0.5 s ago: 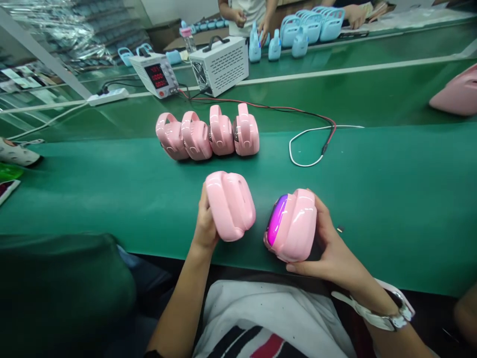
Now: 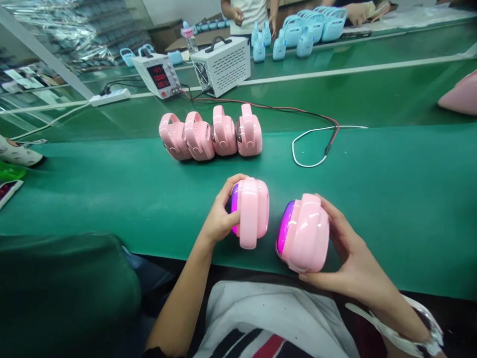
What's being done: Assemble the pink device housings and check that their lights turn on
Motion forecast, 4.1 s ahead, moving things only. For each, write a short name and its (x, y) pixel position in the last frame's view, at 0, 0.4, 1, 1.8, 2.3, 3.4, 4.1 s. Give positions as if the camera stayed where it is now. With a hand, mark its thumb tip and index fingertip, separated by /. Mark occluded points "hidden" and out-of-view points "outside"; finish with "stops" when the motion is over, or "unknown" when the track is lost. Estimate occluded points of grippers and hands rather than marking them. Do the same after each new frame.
pink speaker with handle: (250, 211) (248, 194) stops
pink speaker with handle: (303, 234) (311, 239) (316, 238) (314, 238) (313, 237) (315, 238) (302, 237)
small black memory stick: hidden hidden hidden (339, 246) hidden hidden (345, 229)
left hand: (252, 207)/(249, 182) (249, 182)/(249, 181) (318, 228)/(316, 200) (317, 228)/(316, 204) (314, 230)/(310, 203) (311, 232)/(307, 202) (303, 227)/(296, 200)
right hand: (296, 265)/(312, 198) (302, 273)/(323, 205) (335, 239)/(325, 206) (334, 242)/(331, 210) (337, 242)/(338, 241) (354, 238)/(352, 233) (354, 235)/(351, 232)

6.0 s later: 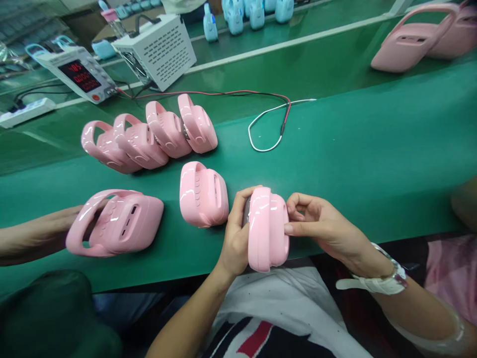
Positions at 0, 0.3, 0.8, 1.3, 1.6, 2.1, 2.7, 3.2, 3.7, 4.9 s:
pink speaker with handle: (203, 196) (203, 196) (203, 196) (203, 196) (203, 196) (203, 196) (203, 196) (204, 200) (220, 168) (212, 169)
left hand: (264, 218)/(261, 193) (272, 220)/(268, 193) (270, 224)/(268, 195) (271, 225)/(269, 194) (271, 224)/(269, 195) (270, 225)/(268, 196) (272, 224)/(268, 193) (184, 187)/(187, 173) (211, 158)/(215, 143) (196, 162)/(196, 143)
right hand: (280, 231)/(294, 218) (289, 232)/(298, 217) (289, 233)/(296, 220) (288, 237)/(297, 220) (286, 235)/(297, 220) (287, 233)/(297, 219) (287, 232)/(295, 218) (236, 185)/(233, 171) (227, 167)/(222, 144) (235, 152)/(234, 154)

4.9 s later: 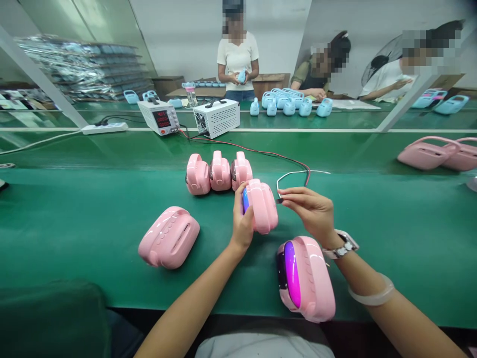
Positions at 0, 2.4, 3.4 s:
pink speaker with handle: (260, 207) (273, 226) (277, 220)
small black memory stick: (279, 201) hidden (291, 221)
left hand: (255, 200)/(250, 185) (274, 217)/(280, 207) (278, 215)/(268, 195)
right hand: (282, 200)/(280, 200) (289, 226)/(280, 199) (292, 221)/(288, 194)

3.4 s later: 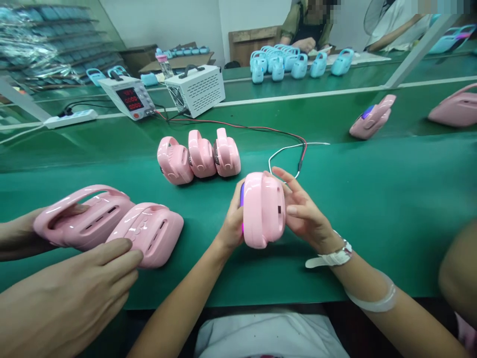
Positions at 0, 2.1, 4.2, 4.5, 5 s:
pink speaker with handle: (262, 209) outside (335, 257) stops
pink speaker with handle: (149, 235) (217, 210) (387, 216) stops
left hand: (262, 203)/(254, 179) (222, 264)/(222, 267) (342, 263)/(316, 210) (342, 277)/(307, 206) (343, 272)/(311, 212)
right hand: (279, 209)/(276, 176) (178, 192)/(213, 206) (347, 321)/(393, 248) (307, 282)/(371, 242) (308, 280)/(371, 237)

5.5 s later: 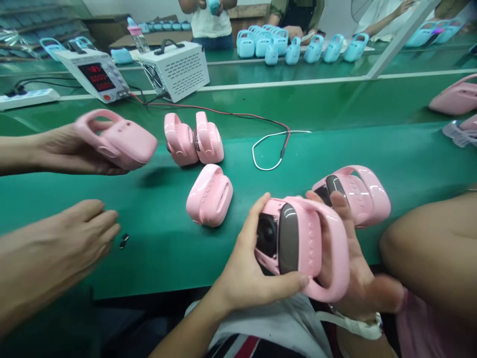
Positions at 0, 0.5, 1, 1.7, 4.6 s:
pink speaker with handle: (300, 244) (294, 286) (293, 293) (284, 229) (286, 224)
pink speaker with handle: (209, 196) (209, 196) (209, 196) (209, 196) (216, 220)
left hand: (309, 283)/(267, 196) (315, 357)/(261, 223) outside/(263, 230) (280, 251)/(263, 213) (207, 210)/(206, 198)

